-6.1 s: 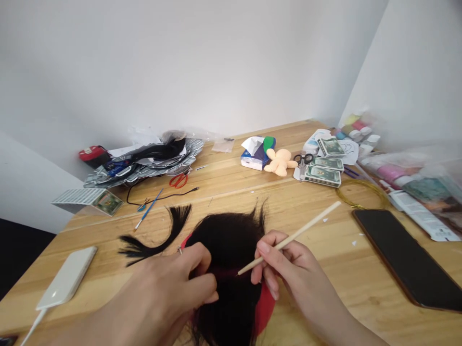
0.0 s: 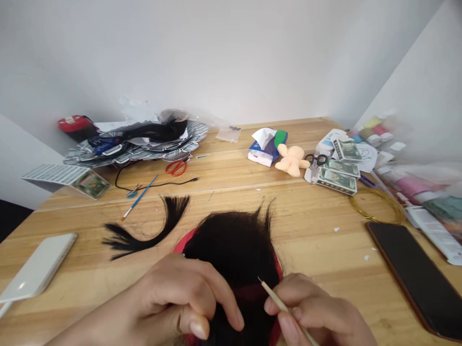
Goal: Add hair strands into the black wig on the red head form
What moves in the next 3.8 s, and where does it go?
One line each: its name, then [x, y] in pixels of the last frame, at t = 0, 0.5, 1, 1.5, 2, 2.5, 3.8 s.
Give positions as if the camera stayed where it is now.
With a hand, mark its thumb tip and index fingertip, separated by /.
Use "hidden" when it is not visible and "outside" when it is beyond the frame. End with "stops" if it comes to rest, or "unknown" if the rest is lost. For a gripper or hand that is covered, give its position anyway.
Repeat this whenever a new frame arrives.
wooden-handled ventilating needle: hidden hidden [274, 328] [269, 340] outside outside outside
small bunch of black hair strands: hidden hidden [220, 307] [204, 295] [202, 327] [174, 336] hidden
left hand: [225, 336]/outside [217, 303]/[212, 321] [209, 307]/[237, 311] [184, 300]/[203, 330] [176, 341]/outside unknown

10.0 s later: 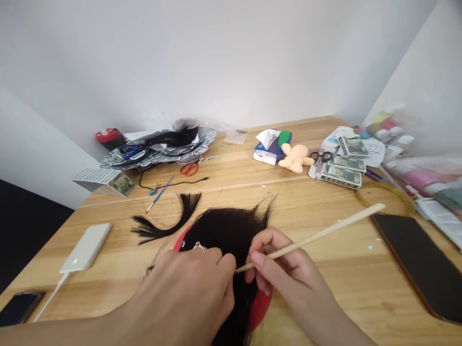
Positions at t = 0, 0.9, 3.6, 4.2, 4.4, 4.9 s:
wooden-handled ventilating needle: [310, 238] [297, 233] [285, 292] [292, 296] [294, 299] [311, 297]
small bunch of black hair strands: [150, 270] [150, 254] hidden [212, 266] stops
left hand: [211, 273]/[215, 300] [193, 279]/[204, 309] [204, 274]/[205, 292] [212, 257]/[213, 279] [209, 258]/[208, 282] [231, 261]/[226, 272]
right hand: [247, 245]/[250, 260] [250, 237]/[252, 256] [255, 281]/[257, 289] [255, 280]/[251, 285] [254, 280]/[251, 287] [251, 276]/[252, 286]

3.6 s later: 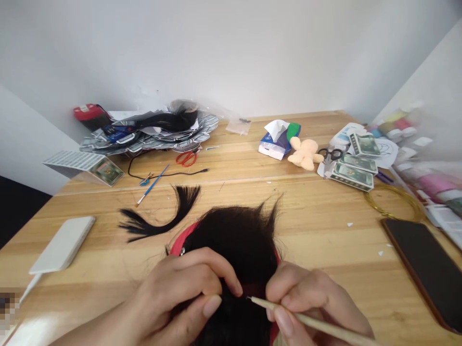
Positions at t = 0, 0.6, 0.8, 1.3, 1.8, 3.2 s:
wooden-handled ventilating needle: [318, 325] [332, 336] [335, 340] [360, 341] [364, 313] [367, 293]
small bunch of black hair strands: hidden [224, 289] [225, 289] [226, 288] [226, 288] [233, 297]
left hand: [211, 295]/[214, 322] [224, 277]/[225, 307] [220, 278]/[218, 309] [256, 292]/[240, 294] [224, 276]/[234, 305] [220, 287]/[228, 317]
right hand: [272, 302]/[283, 322] [274, 302]/[279, 320] [272, 301]/[278, 322] [269, 297]/[278, 319] [272, 291]/[280, 311] [283, 274]/[289, 320]

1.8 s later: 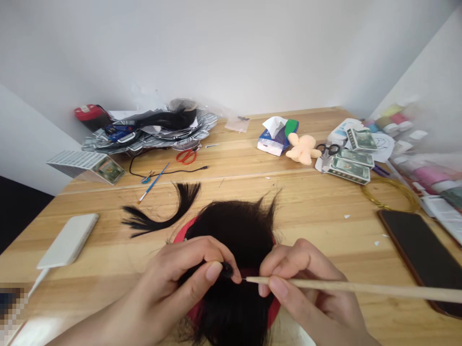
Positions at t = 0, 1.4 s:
wooden-handled ventilating needle: [354, 287] [356, 270]
small bunch of black hair strands: [227, 271] [233, 280]
left hand: [224, 261]/[234, 286] [220, 271]/[228, 298]
right hand: [269, 273]/[277, 291] [279, 257]/[286, 299]

